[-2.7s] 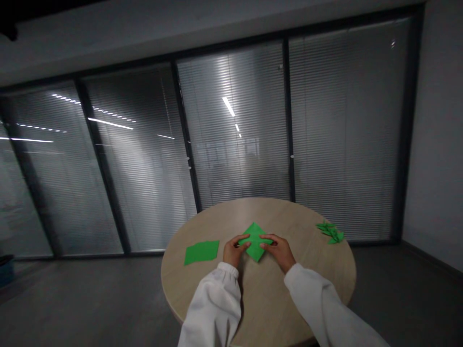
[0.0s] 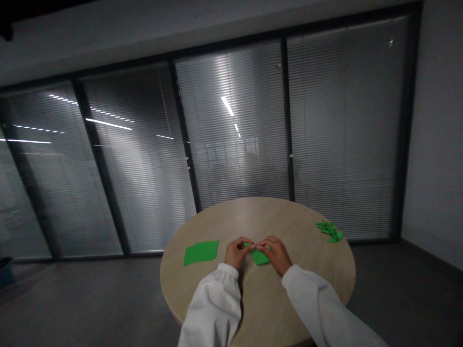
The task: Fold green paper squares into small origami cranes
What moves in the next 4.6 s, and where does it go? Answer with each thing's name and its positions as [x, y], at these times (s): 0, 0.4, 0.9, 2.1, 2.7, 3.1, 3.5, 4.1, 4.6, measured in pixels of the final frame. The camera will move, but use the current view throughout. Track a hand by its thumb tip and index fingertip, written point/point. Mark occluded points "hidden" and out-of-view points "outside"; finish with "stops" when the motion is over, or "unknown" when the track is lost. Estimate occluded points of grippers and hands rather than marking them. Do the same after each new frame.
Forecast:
green origami paper: [259, 254] [258, 255] [258, 255] [245, 243] [249, 248] [251, 248] [252, 250] [253, 243] [252, 243]
left hand: [255, 246]/[253, 244] [253, 243]/[252, 242] [248, 239]/[251, 239] [234, 235]/[232, 235] [238, 237]/[238, 238] [241, 238]/[241, 237] [249, 241]/[245, 236] [250, 242]/[246, 231] [246, 241]/[242, 227]
right hand: [257, 247]/[257, 247] [258, 246]/[258, 247] [259, 246]/[259, 247] [269, 237]/[267, 240] [256, 259]/[253, 247] [256, 257]/[255, 248] [259, 246]/[257, 249] [265, 238]/[264, 235] [261, 246]/[258, 231]

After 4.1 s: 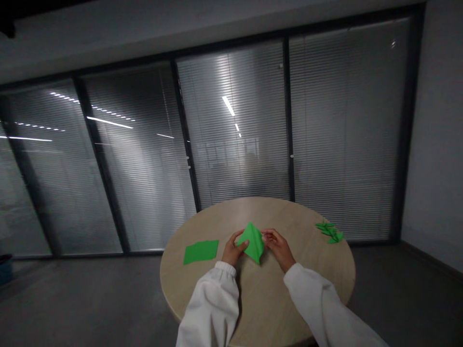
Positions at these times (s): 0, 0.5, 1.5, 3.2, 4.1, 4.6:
right hand: [265, 238]/[263, 234] [261, 245]/[258, 230] [262, 240]/[260, 237] [260, 248]/[256, 247] [261, 248]/[256, 246] [259, 252]/[254, 247]

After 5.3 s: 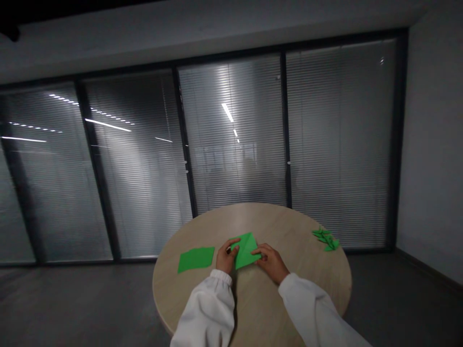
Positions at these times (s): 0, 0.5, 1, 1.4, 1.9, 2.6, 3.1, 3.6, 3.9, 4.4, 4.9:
left hand: [239, 246]/[240, 241] [239, 246]/[240, 239] [239, 245]/[229, 231] [248, 254]/[239, 242] [243, 249]/[238, 244] [250, 255]/[246, 245] [250, 256]/[243, 242] [249, 254]/[244, 243] [249, 252]/[246, 251] stops
right hand: [257, 260]/[251, 255] [257, 261]/[253, 255] [253, 261]/[253, 259] [255, 253]/[255, 253] [253, 260]/[250, 258] [256, 256]/[258, 256] [257, 255]/[262, 235] [255, 258]/[254, 257] [255, 258]/[254, 258] [254, 258]/[254, 260] [253, 262]/[254, 262]

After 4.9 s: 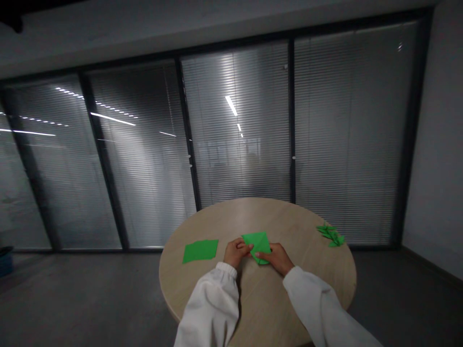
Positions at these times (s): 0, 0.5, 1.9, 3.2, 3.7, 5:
left hand: [254, 247]/[252, 244] [248, 236]/[250, 244] [251, 247]/[251, 247] [256, 249]/[251, 237] [255, 246]/[252, 238] [257, 249]/[256, 244]
right hand: [256, 255]/[257, 255] [260, 246]/[257, 251] [259, 251]/[256, 248] [262, 245]/[263, 239] [263, 243]/[263, 240] [260, 246]/[258, 246]

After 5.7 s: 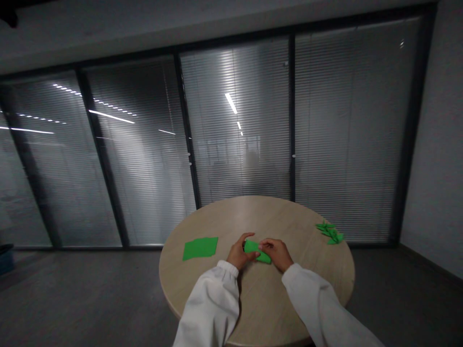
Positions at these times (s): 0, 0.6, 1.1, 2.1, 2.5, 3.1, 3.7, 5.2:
green origami paper: [257, 251] [255, 246] [252, 250] [253, 246] [255, 241] [255, 240] [257, 237] [260, 250]
left hand: [258, 254]/[254, 236] [251, 240]/[247, 244] [242, 234]/[242, 245] [252, 240]/[249, 250] [251, 239]/[249, 249] [249, 237]/[250, 245] [254, 243]/[256, 239] [257, 247]/[256, 248]

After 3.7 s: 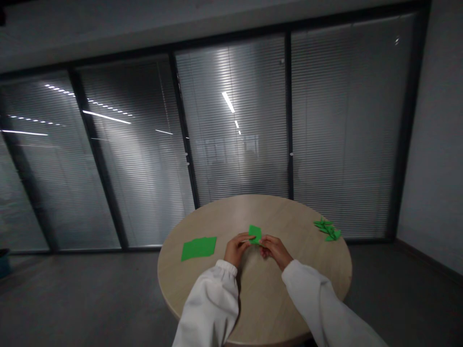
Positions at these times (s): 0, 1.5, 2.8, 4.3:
green origami paper: [255, 236] [259, 249] [259, 250] [254, 250]
left hand: [252, 242]/[255, 238] [256, 246]/[254, 247] [256, 246]/[252, 248] [252, 240]/[251, 247]

